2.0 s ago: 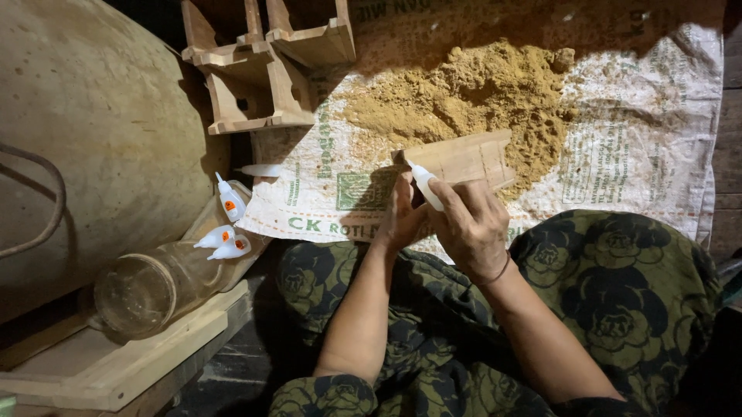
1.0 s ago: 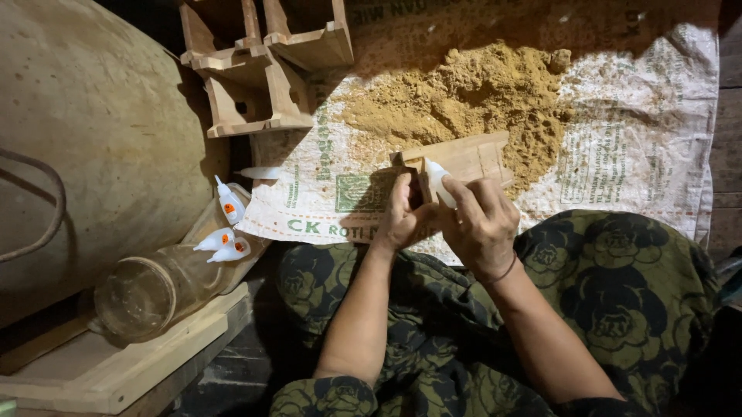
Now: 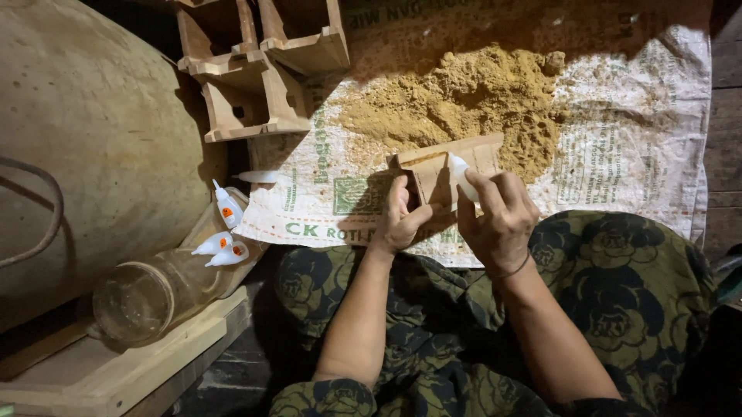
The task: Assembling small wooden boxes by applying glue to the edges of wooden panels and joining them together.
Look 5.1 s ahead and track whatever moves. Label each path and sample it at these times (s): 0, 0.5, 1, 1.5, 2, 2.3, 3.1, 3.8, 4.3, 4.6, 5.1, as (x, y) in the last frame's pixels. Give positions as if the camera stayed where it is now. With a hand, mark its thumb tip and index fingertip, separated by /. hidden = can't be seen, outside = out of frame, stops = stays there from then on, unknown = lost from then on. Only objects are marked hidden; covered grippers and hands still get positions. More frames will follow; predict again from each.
small wooden box: (448, 174) (448, 173) (449, 175) (449, 174) (451, 175) (446, 172) (375, 141) (410, 180) (437, 223) (458, 234) (456, 236)
white glue bottle: (464, 177) (478, 174) (494, 169) (505, 168) (516, 166) (581, 148) (594, 167) (606, 182) stops
left hand: (448, 204)/(419, 163) (442, 208)/(427, 179) (442, 207)/(419, 177) (448, 200)/(407, 166) (445, 203)/(408, 168) (432, 201)/(422, 179) (400, 185)/(376, 166) (387, 207)/(370, 175) (365, 222)/(398, 199) (376, 245)/(422, 205) (395, 233)/(387, 217)
right hand: (466, 183)/(466, 177) (481, 180)/(482, 172) (497, 177)/(499, 168) (508, 175)/(508, 165) (520, 170)/(520, 161) (576, 152)/(591, 153) (591, 184)/(599, 176) (535, 222)/(555, 198) (487, 233)/(492, 223) (490, 244)/(499, 229) (519, 200)/(518, 222)

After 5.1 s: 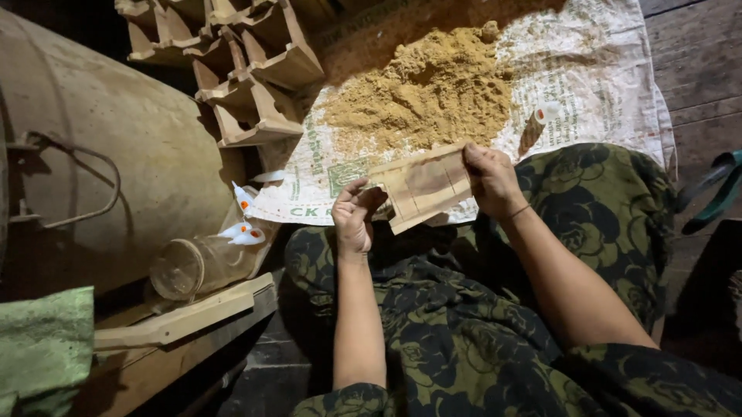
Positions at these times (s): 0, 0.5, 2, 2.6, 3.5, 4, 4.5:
left hand: (371, 193)/(364, 182) (369, 206)/(356, 182) (376, 193)/(355, 182) (372, 191)/(352, 177) (382, 205)/(364, 182) (377, 201)/(360, 183) (373, 198)/(359, 184)

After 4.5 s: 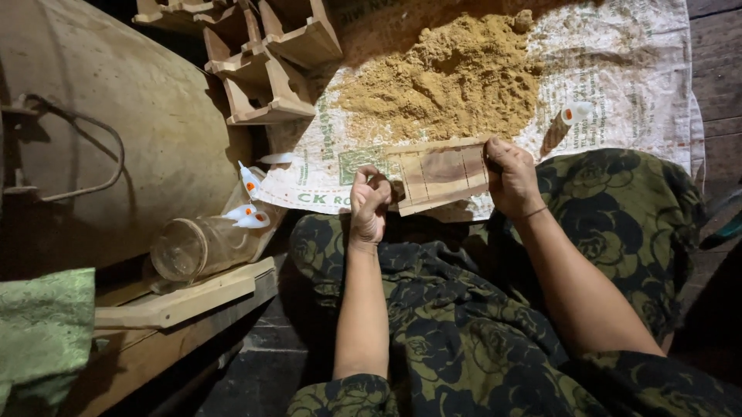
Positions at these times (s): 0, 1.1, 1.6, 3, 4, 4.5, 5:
small wooden box: (439, 176) (425, 151) (420, 149) (406, 141) (408, 138) stops
left hand: (388, 189)/(374, 172) (401, 164)/(401, 151) (392, 176)/(391, 163) (391, 185)/(374, 164) (404, 181)/(396, 166) (409, 182)/(401, 165) (402, 180)/(393, 160)
right hand: (493, 140)/(493, 158) (465, 145)/(450, 105) (508, 138)/(463, 94) (478, 126)/(479, 120) (457, 137)/(461, 130) (452, 147)/(460, 128) (443, 146)/(455, 131)

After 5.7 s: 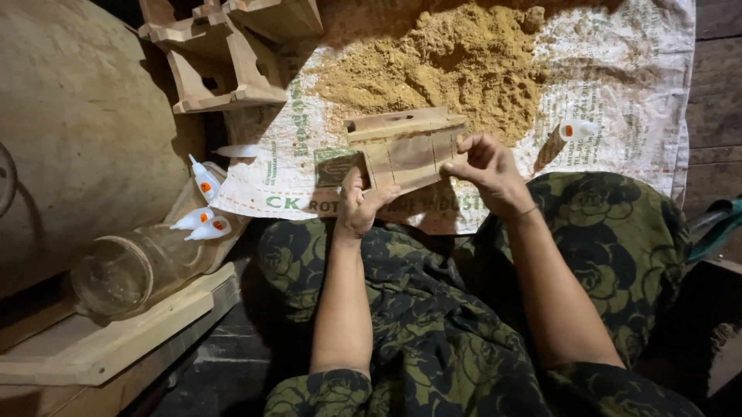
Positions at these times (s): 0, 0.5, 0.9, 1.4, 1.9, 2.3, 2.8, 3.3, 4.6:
small wooden box: (408, 151) (413, 150) (396, 143) (401, 145) (403, 146) (407, 150) (411, 152) (428, 142) (425, 124)
left hand: (400, 198)/(390, 179) (406, 211)/(373, 189) (395, 194)/(370, 161) (407, 191)/(360, 155) (394, 199)/(360, 166) (396, 186)/(368, 168) (407, 205)/(380, 185) (417, 201)/(399, 155) (419, 168)/(400, 137)
right hand: (442, 170)/(458, 149) (448, 173)/(468, 135) (482, 150)/(485, 137) (483, 140)/(483, 144) (476, 146)/(475, 130) (463, 158)/(469, 137) (443, 174)/(466, 142) (463, 160)/(476, 131) (436, 157)/(442, 142)

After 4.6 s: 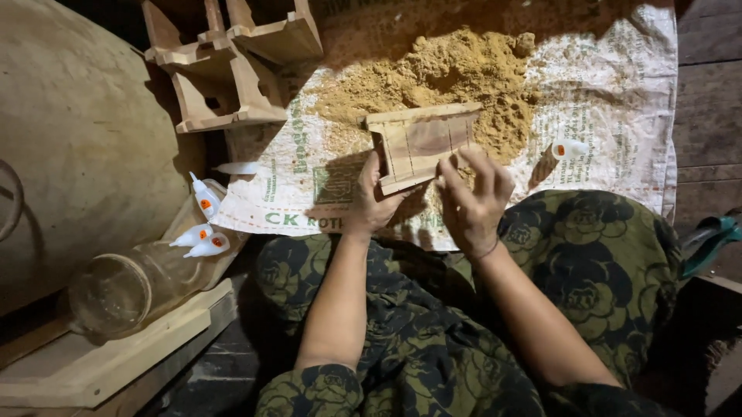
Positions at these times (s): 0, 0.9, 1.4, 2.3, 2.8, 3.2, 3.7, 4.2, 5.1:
small wooden box: (424, 145) (426, 146) (421, 142) (436, 149) (434, 145) (421, 138) (426, 140) (431, 143) (439, 145)
left hand: (419, 186)/(400, 157) (420, 185)/(406, 158) (413, 183)/(393, 150) (427, 185)/(413, 154) (419, 182)/(411, 146) (425, 174)/(404, 141) (414, 183)/(396, 151) (425, 181)/(410, 150) (426, 198)/(412, 153)
right hand: (436, 177)/(441, 162) (430, 185)/(432, 168) (480, 162)/(476, 159) (416, 187)/(418, 176) (403, 202)/(404, 182) (481, 163)/(479, 158) (458, 172)/(464, 175) (447, 165)/(449, 171) (403, 203)/(403, 176)

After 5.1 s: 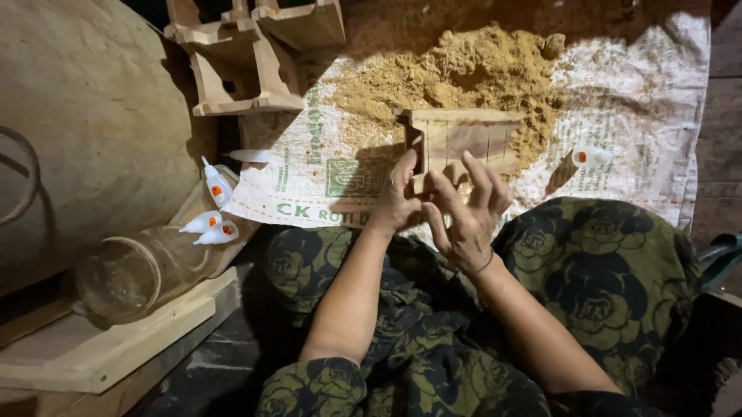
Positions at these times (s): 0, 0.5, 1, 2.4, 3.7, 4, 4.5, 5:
small wooden box: (461, 145) (461, 145) (454, 142) (442, 138) (442, 136) (444, 136) (447, 134) (438, 132)
left hand: (444, 198)/(432, 152) (431, 197)/(424, 157) (446, 177)/(436, 143) (433, 175)/(425, 137) (433, 173)/(424, 143) (436, 176)/(425, 144) (423, 163)/(418, 146) (429, 172)/(423, 148)
right hand: (426, 203)/(428, 175) (423, 198)/(424, 173) (430, 200)/(432, 185) (449, 181)/(464, 169) (480, 164)/(500, 151) (467, 168)/(487, 147) (415, 210)/(412, 181) (502, 155)/(508, 151)

